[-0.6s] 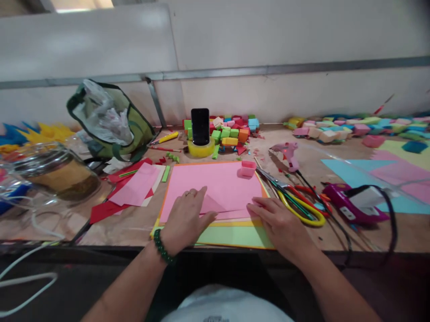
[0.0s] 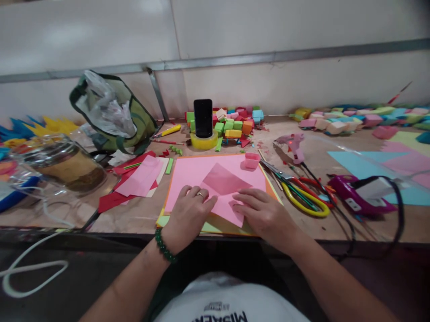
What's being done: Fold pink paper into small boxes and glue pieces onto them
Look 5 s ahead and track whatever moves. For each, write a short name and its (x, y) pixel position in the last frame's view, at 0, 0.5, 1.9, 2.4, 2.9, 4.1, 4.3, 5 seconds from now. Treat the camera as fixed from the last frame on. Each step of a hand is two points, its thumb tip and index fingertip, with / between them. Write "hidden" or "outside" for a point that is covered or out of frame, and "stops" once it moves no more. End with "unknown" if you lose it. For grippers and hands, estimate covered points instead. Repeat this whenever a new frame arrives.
small creased pink paper square: (225, 192) (223, 193) (231, 190) (222, 191) (212, 188) (212, 187) (213, 187) (216, 186)
left hand: (206, 206)/(218, 200) (197, 209)/(208, 202) (196, 198)/(211, 199) (217, 232)/(217, 209) (212, 231)/(213, 216) (214, 224)/(218, 212) (213, 222)/(218, 213) (220, 226)/(220, 219)
right hand: (244, 209)/(232, 207) (252, 209)/(238, 207) (257, 202)/(254, 190) (238, 215)/(230, 215) (226, 195)/(230, 198) (228, 196)/(231, 199) (228, 196)/(231, 199) (236, 199)/(238, 188)

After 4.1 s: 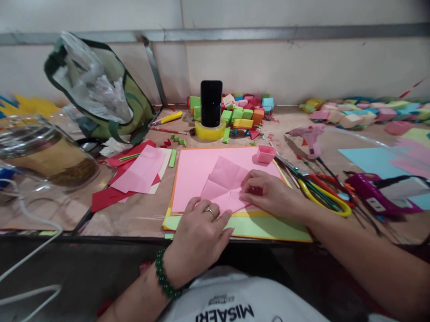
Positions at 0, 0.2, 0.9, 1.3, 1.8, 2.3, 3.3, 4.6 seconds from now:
small creased pink paper square: (225, 184) (226, 184) (230, 184) (233, 183) (234, 180) (238, 180) (236, 186) (219, 185)
left hand: (230, 227)/(233, 214) (229, 225)/(232, 215) (237, 230)/(236, 221) (255, 243)/(247, 211) (247, 211)/(240, 207) (237, 210)/(236, 211) (255, 210)/(243, 200) (227, 232)/(223, 209)
right hand: (242, 195)/(245, 198) (242, 195)/(245, 198) (252, 198)/(253, 186) (259, 200)/(251, 202) (272, 193)/(255, 173) (271, 187)/(256, 183) (264, 185)/(253, 170) (239, 201)/(236, 200)

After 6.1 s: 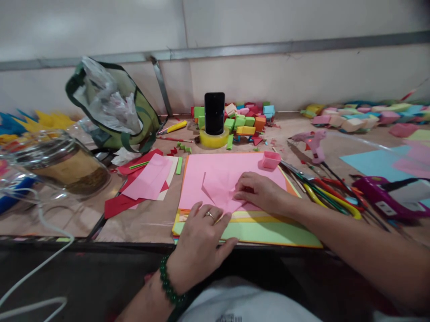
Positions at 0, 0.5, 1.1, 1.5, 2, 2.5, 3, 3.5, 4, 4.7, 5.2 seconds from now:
small creased pink paper square: (223, 190) (223, 191) (224, 188) (223, 185) (228, 190) (234, 184) (248, 193) (237, 192) (234, 191) stops
left hand: (236, 238)/(233, 216) (237, 236)/(234, 219) (238, 236)/(235, 221) (243, 238)/(236, 218) (247, 243)/(236, 215) (243, 206)/(239, 209) (228, 199)/(230, 205) (231, 222)/(236, 208) (229, 221)/(232, 202) (220, 222)/(230, 219) (217, 222)/(233, 213)
right hand: (234, 195)/(238, 196) (234, 195)/(239, 196) (254, 188)/(250, 183) (231, 195)/(239, 179) (249, 196)/(250, 180) (265, 202)/(259, 181) (275, 198)/(258, 186) (253, 212)/(244, 210) (242, 193)/(248, 194) stops

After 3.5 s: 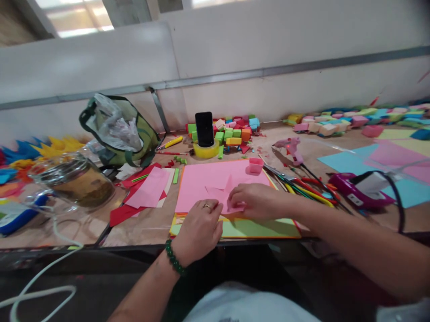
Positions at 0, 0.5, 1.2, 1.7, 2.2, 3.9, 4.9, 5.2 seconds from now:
left hand: (220, 220)/(225, 208) (218, 220)/(221, 203) (211, 222)/(220, 219) (209, 222)/(223, 214) (215, 222)/(224, 219) (230, 207)/(228, 207) (213, 219)/(221, 218) (215, 224)/(225, 216)
right hand: (239, 210)/(232, 210) (230, 195)/(236, 196) (230, 197)/(237, 199) (230, 197)/(236, 199) (231, 198)/(232, 195) (249, 190)/(247, 191) (247, 207)/(225, 199) (252, 212)/(233, 209)

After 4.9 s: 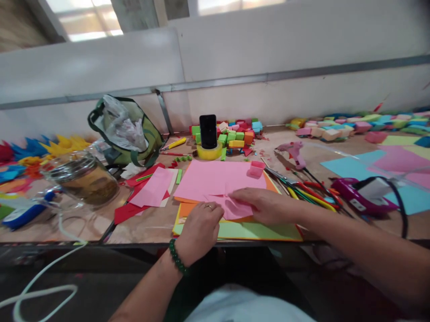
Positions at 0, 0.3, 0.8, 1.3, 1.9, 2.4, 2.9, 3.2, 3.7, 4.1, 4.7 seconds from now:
left hand: (216, 219)/(224, 219) (218, 224)/(228, 217) (222, 228)/(229, 222) (221, 228)/(231, 216) (222, 228)/(231, 217) (223, 228)/(229, 226) (229, 225)/(231, 226) (236, 225)/(236, 220) (241, 226)/(236, 217) (246, 233)/(240, 216) (239, 237)/(237, 220)
right hand: (250, 209)/(228, 201) (254, 214)/(236, 211) (234, 201)/(238, 202) (233, 201)/(238, 202) (231, 201)/(237, 202) (233, 202)/(237, 201) (241, 203)/(239, 188) (247, 198)/(242, 187) (253, 208)/(247, 207) (260, 207)/(250, 207) (259, 209)/(252, 211)

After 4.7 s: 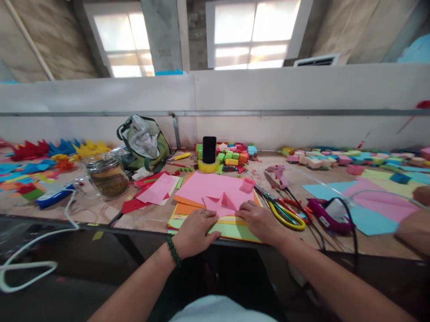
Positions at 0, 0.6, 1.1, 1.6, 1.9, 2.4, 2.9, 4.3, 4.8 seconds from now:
small creased pink paper square: (221, 205) (217, 204) (219, 203) (193, 158) (172, 157) (168, 170) (214, 171) (208, 179) (206, 176)
stack of large colored paper sheets, pink on top: (215, 194) (215, 194) (215, 194) (215, 195) (214, 199) (216, 205) stops
left hand: (220, 234)/(221, 221) (223, 232)/(221, 219) (214, 203)/(209, 197) (188, 164)/(187, 164) (165, 165)/(166, 162) (161, 175)/(162, 172) (207, 164)/(207, 170) (209, 174)/(210, 175) (208, 175)/(210, 174)
right hand: (241, 215)/(236, 217) (236, 215)/(228, 214) (226, 203)/(230, 205) (213, 173)/(217, 179) (208, 172)/(214, 174) (206, 180)/(209, 179) (216, 164)/(219, 170) (214, 169)/(214, 173) (208, 178)/(210, 172)

